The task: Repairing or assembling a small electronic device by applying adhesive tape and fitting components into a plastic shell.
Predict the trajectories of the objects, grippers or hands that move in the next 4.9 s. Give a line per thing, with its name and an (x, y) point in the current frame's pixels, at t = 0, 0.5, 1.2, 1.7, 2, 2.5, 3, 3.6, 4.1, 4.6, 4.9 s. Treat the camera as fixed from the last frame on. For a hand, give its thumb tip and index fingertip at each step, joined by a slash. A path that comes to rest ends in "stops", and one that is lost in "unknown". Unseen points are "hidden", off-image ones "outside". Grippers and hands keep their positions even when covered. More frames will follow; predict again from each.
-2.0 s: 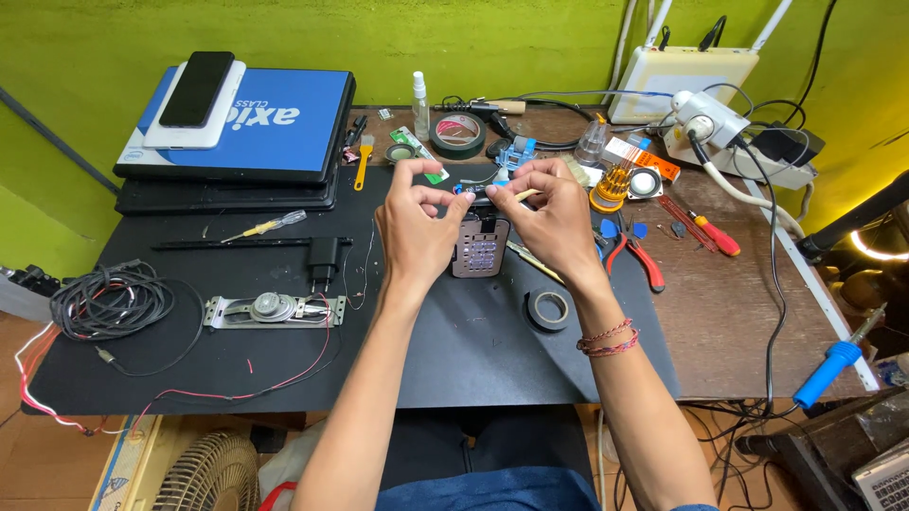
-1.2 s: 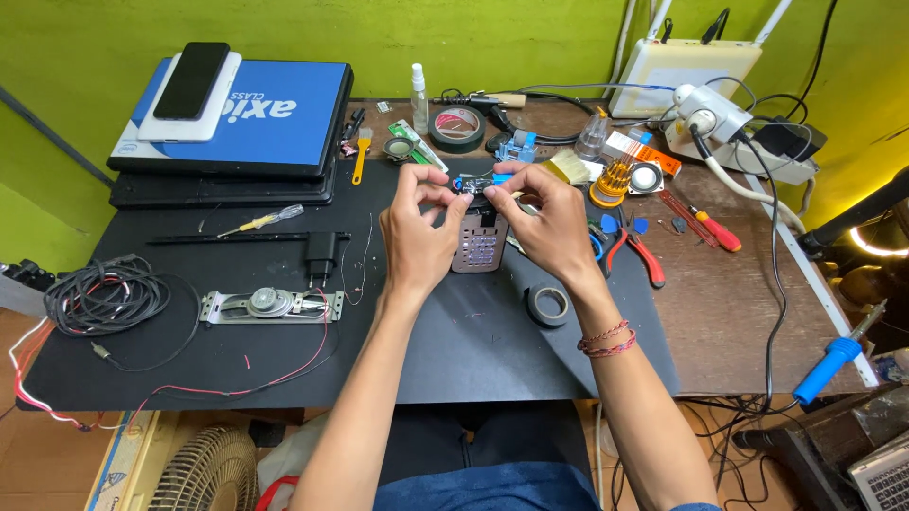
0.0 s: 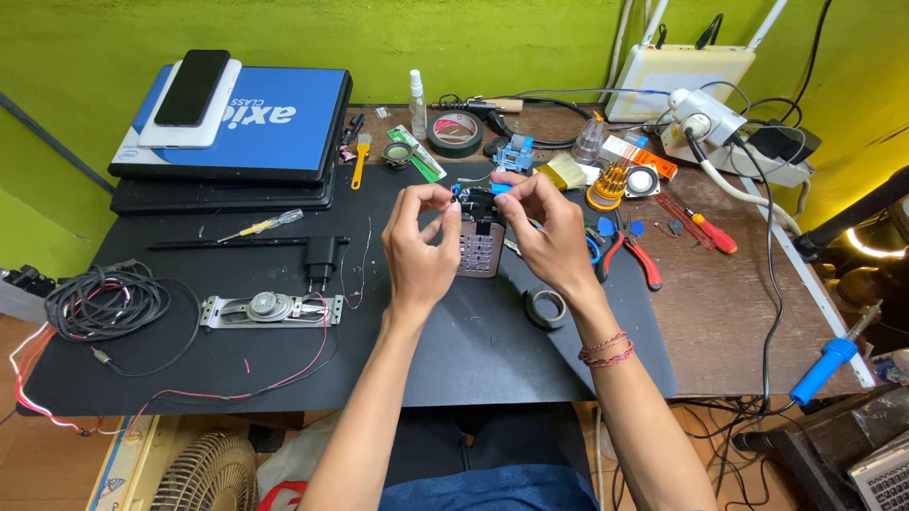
left hand: (455, 202)/(451, 198) (469, 194)/(465, 194) (465, 199)/(460, 197) (472, 197)/(436, 191) (476, 199)/(447, 171) (477, 197)/(445, 176) (467, 192)/(452, 181) (480, 191)/(448, 171) (467, 186)/(453, 175) (476, 189)/(451, 175) (475, 198)/(453, 191)
right hand: (501, 195)/(505, 202) (496, 190)/(500, 198) (485, 200)/(497, 206) (481, 202)/(499, 206) (479, 204)/(499, 202) (481, 197)/(520, 182) (496, 192)/(514, 186) (492, 190)/(514, 178) (498, 185)/(514, 176) (510, 188)/(516, 185) (520, 195)/(519, 194)

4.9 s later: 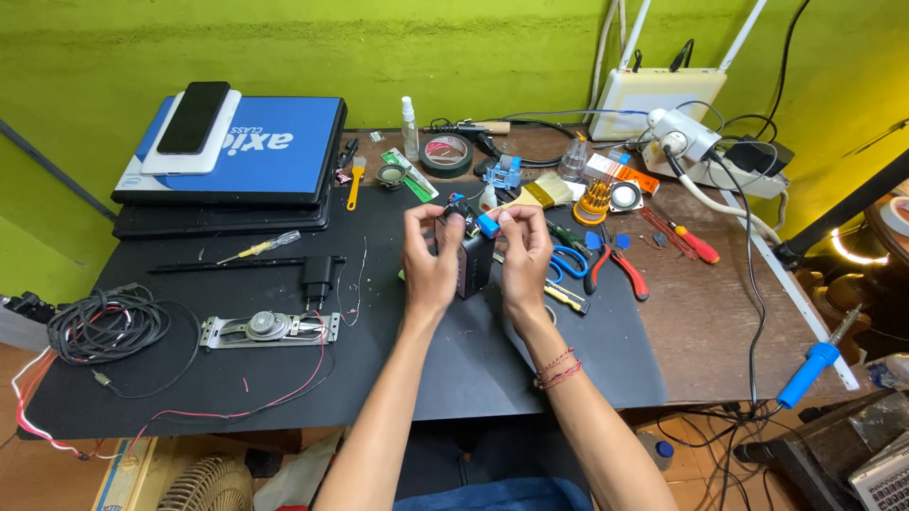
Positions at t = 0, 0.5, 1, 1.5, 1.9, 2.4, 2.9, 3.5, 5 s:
small black tape roll: (548, 315) (548, 315) (548, 315) (548, 315) (548, 315) (551, 302) (542, 297) (556, 283) (531, 257)
left hand: (463, 218)/(443, 211) (485, 261)/(465, 212) (465, 256)/(450, 203) (452, 268)/(433, 242) (513, 292)/(519, 274) (515, 309)/(520, 303) (509, 295)/(512, 295) (491, 280)/(497, 279) (465, 257)/(467, 239)
right hand: (506, 214)/(505, 213) (484, 232)/(498, 194) (492, 225)/(498, 199) (509, 237)/(509, 216) (551, 278)/(551, 264) (522, 325)/(528, 291) (509, 308)/(520, 283) (518, 290)/(520, 275) (490, 259)/(498, 250)

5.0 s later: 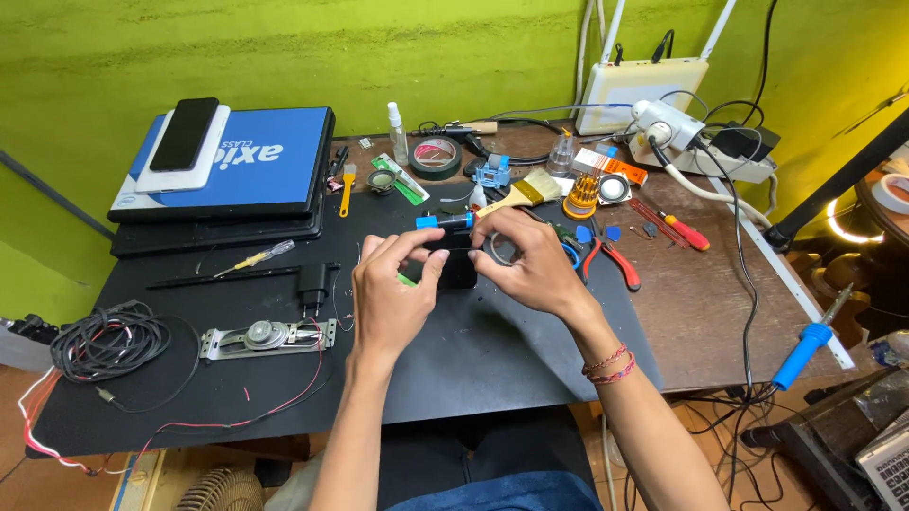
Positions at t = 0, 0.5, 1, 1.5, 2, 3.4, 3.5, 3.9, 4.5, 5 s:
small black tape roll: (500, 250) (486, 250) (496, 255) (490, 258) (478, 269) (497, 289) (499, 290) stops
left hand: (443, 254)/(444, 236) (448, 251)/(437, 207) (461, 263)/(467, 252) (454, 262)/(453, 234) (449, 265)/(450, 268) (475, 291)/(481, 270) (478, 295)/(484, 274) (482, 298)/(489, 280) (478, 300)/(477, 278) (474, 298)/(441, 262)
right hand: (468, 255)/(476, 245) (454, 249)/(465, 248) (464, 258)/(479, 253) (460, 258)/(468, 254) (459, 255)/(450, 256) (483, 297)/(494, 262) (483, 299)/(492, 262) (489, 288)/(492, 284) (484, 286)/(488, 287) (494, 282)/(494, 283)

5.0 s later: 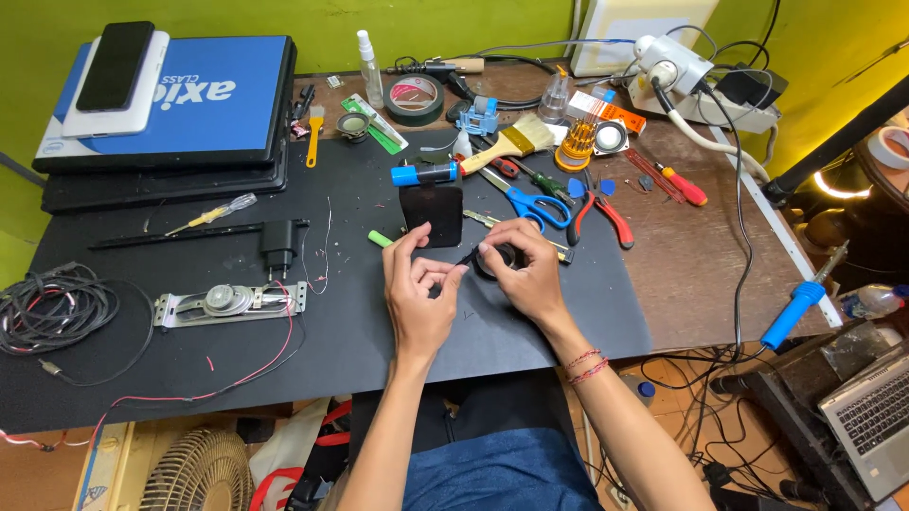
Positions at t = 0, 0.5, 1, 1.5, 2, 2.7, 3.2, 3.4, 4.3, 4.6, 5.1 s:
thin strip of black tape: (467, 260) (469, 265) (463, 263) (466, 252) (446, 220) (431, 149) (428, 160) stops
left hand: (462, 264)/(425, 225) (466, 268)/(440, 235) (461, 268)/(456, 252) (454, 261)/(452, 260) (435, 231)/(428, 238) (407, 160)/(404, 149) (411, 171)/(406, 171) (412, 169)/(407, 172) (415, 169)/(411, 172) (410, 167)/(401, 167) (428, 163)/(407, 158)
right hand: (483, 246)/(484, 247) (482, 251)/(476, 234) (472, 262)/(478, 265) (480, 245)/(482, 244) (458, 216)/(462, 213) (456, 154)/(454, 154) (445, 162)/(453, 171) (441, 160)/(453, 171) (437, 166)/(452, 166) (437, 166)/(452, 168) (438, 169)/(462, 163)

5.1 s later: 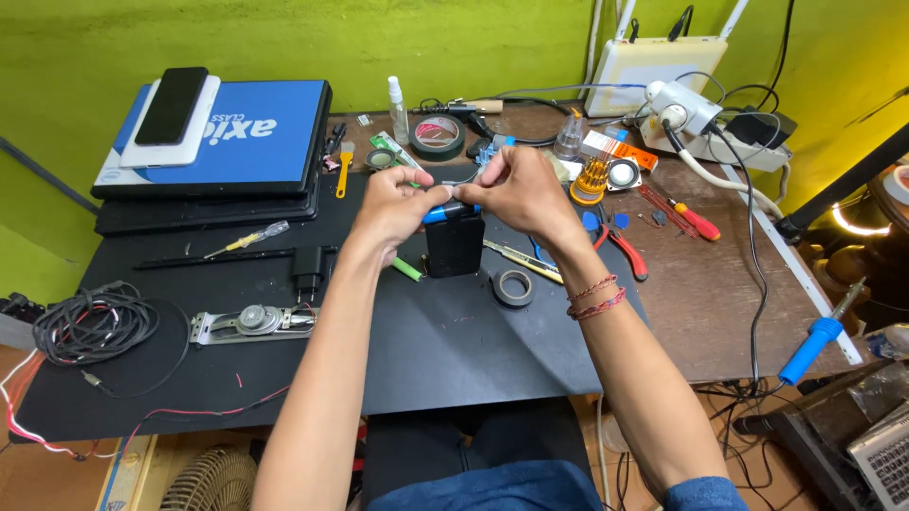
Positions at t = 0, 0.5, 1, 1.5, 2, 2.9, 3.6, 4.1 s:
black plastic speaker device with blue battery: (454, 240) (454, 240) (454, 240) (454, 240) (454, 240) (453, 226) (450, 215) (449, 217)
left hand: (451, 192)/(432, 187) (458, 193)/(438, 178) (466, 183)/(453, 174) (448, 185)/(448, 182) (452, 185)/(452, 182) (437, 180)/(453, 179) (431, 182)/(450, 187) (433, 185)/(451, 188)
right hand: (461, 197)/(483, 192) (471, 192)/(484, 183) (470, 195)/(480, 178) (468, 193)/(477, 177) (467, 196)/(481, 186) (456, 174)/(449, 194) stops

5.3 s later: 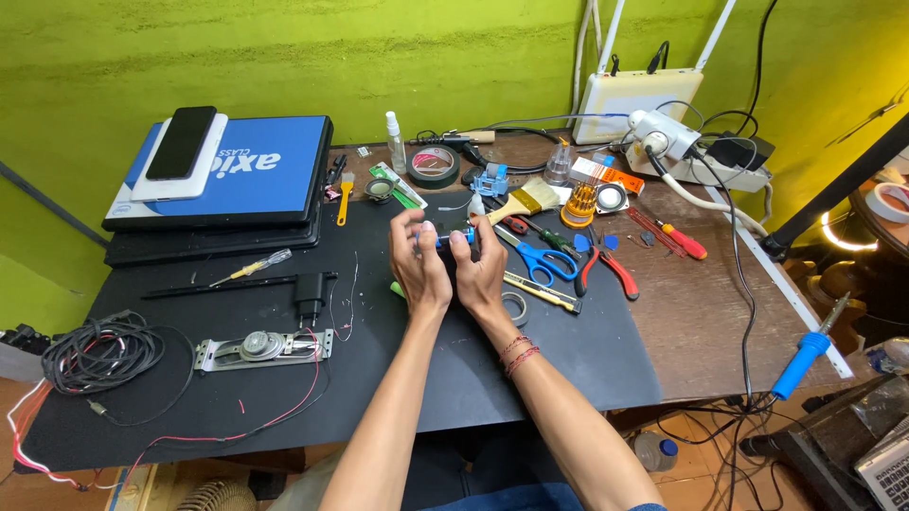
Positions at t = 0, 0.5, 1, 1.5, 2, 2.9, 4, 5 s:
black plastic speaker device with blue battery: (449, 258) (449, 261) (449, 262) (449, 278) (449, 270) (460, 273) (446, 264) (443, 261)
left hand: (430, 223)/(425, 213) (427, 229)/(439, 235) (428, 235)/(436, 238) (397, 224)/(412, 233) (403, 213)/(416, 238) (474, 298)/(427, 244) (443, 280)/(429, 258) (422, 267)/(416, 255)
right hand: (452, 234)/(460, 236) (451, 236)/(462, 244) (449, 240)/(462, 246) (429, 229)/(454, 222) (439, 223)/(456, 223) (465, 236)/(476, 233) (515, 262)/(518, 252) (495, 284)/(502, 283)

